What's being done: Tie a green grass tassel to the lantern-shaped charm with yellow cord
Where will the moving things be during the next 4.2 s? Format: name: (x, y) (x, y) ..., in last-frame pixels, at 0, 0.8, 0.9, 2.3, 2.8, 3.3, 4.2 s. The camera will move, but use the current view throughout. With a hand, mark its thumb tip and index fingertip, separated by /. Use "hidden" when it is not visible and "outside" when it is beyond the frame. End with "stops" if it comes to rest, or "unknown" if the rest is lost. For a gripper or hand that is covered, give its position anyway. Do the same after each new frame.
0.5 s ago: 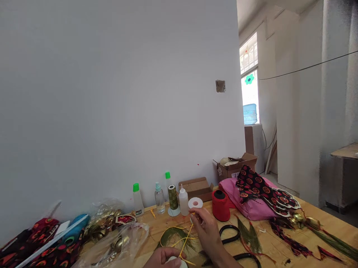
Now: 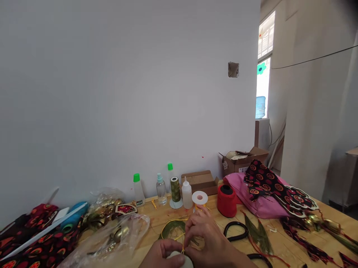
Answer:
lantern-shaped wooden charm: hidden (181, 265) (182, 265) outside (180, 259) (179, 258) (177, 258)
yellow cord: (183, 242) (183, 241) (182, 240) (192, 247) (184, 233) (183, 225) (174, 240)
right hand: (188, 247)/(187, 248) (190, 243)/(188, 244) (190, 244)/(188, 245) (188, 228)/(192, 236) (187, 233)/(192, 230) (196, 215)/(194, 224) (203, 247)/(198, 260)

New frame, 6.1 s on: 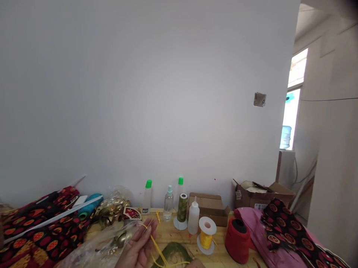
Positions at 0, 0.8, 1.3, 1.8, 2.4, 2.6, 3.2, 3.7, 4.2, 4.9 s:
yellow cord: (159, 249) (187, 255) (183, 255) (190, 260) (193, 255) (190, 247) (188, 249) (193, 263) (190, 262) (188, 259)
left hand: (150, 234)/(149, 221) (183, 256)/(183, 254) outside (188, 266)/outside (187, 266)/(191, 266) outside outside outside/(195, 263) (177, 254)/outside (168, 242)/(167, 254)

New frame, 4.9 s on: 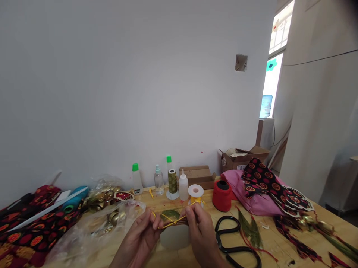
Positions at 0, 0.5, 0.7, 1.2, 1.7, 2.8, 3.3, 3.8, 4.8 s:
lantern-shaped wooden charm: (175, 235) (162, 258) (159, 263) (168, 265) outside outside (176, 252) (170, 235) (161, 208)
yellow cord: (173, 221) (161, 229) (167, 227) (181, 224) (178, 225) (168, 241) (176, 231) (171, 227) (162, 220)
left hand: (154, 213)/(152, 222) (157, 212)/(162, 213) (165, 218)/(171, 218) (181, 245)/(176, 211) (167, 240)/(168, 248) (166, 257)/(174, 247) (162, 221)/(163, 229) (173, 227)/(176, 247) (165, 224)/(170, 229)
right hand: (187, 208)/(184, 221) (166, 227)/(169, 238) (161, 241)/(169, 244) (185, 205)/(190, 205) (200, 191)/(205, 190) (172, 227)/(173, 239) (176, 218)/(181, 232) (170, 237)/(169, 242) (178, 211)/(168, 245)

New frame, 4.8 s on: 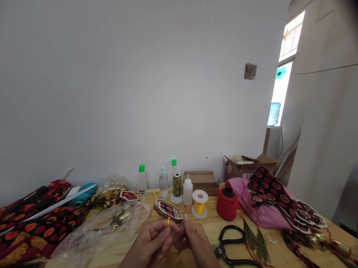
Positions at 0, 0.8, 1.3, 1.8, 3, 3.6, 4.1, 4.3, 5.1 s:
lantern-shaped wooden charm: (168, 210) (181, 198) (181, 198) (180, 199) (179, 200) (160, 201) (140, 200) (142, 200) (146, 198)
yellow cord: (169, 223) (185, 251) (183, 252) (183, 253) (185, 252) (161, 236) (158, 227) (161, 228) (160, 239)
left hand: (172, 226)/(177, 232) (177, 221)/(182, 229) (179, 220)/(182, 220) (181, 222)/(186, 224) (180, 222)/(181, 236) (161, 212)/(163, 207) (141, 207)/(143, 199) (142, 208)/(144, 201) (143, 209)/(142, 205)
right hand: (185, 215)/(174, 248) (187, 211)/(183, 223) (188, 211)/(183, 223) (187, 212)/(183, 224) (187, 211)/(183, 224) (164, 251)/(154, 261) (170, 248)/(166, 257) (175, 248)/(171, 257) (171, 254)/(169, 263)

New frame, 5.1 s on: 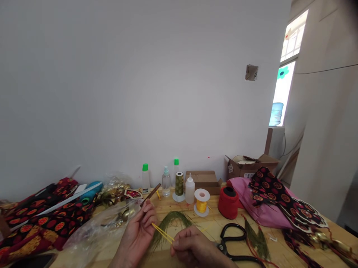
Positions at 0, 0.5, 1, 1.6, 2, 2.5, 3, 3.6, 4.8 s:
lantern-shaped wooden charm: (150, 195) (138, 191) (133, 194) (126, 197) (121, 200) (121, 200) (123, 197) (120, 199) (106, 192)
yellow cord: (164, 234) (177, 207) (183, 174) (189, 151) (210, 154) (177, 220) (168, 226) (198, 155) (116, 240)
white spool of yellow cord: (201, 202) (201, 202) (201, 202) (209, 205) (194, 194) (196, 193) (200, 201) (205, 211) (208, 217)
left hand: (147, 206)/(146, 202) (135, 205)/(134, 200) (135, 206)/(132, 201) (129, 206)/(125, 202) (126, 206)/(121, 202) (126, 207)/(121, 204) (127, 205)/(123, 201) (123, 205)/(118, 203) (106, 200)/(101, 197)
right hand: (174, 247)/(173, 256) (200, 198)/(200, 205) (210, 147)/(206, 150) (201, 137)/(198, 141) (215, 132)/(213, 137) (206, 162)/(209, 165) (204, 195)/(202, 197) (213, 131)/(209, 132) (237, 263)/(213, 246)

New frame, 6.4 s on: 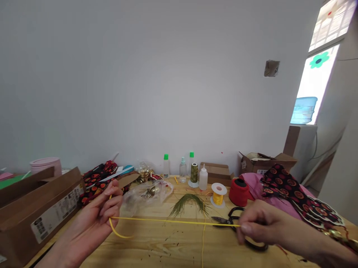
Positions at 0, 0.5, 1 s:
lantern-shaped wooden charm: (124, 181) (161, 188) (174, 191)
yellow cord: (173, 221) (152, 226) (167, 248)
left hand: (109, 189)/(109, 185) (153, 195)/(157, 191) (176, 202)/(176, 207)
right hand: (242, 225)/(242, 242) (181, 240)/(189, 239) (171, 216)/(179, 223)

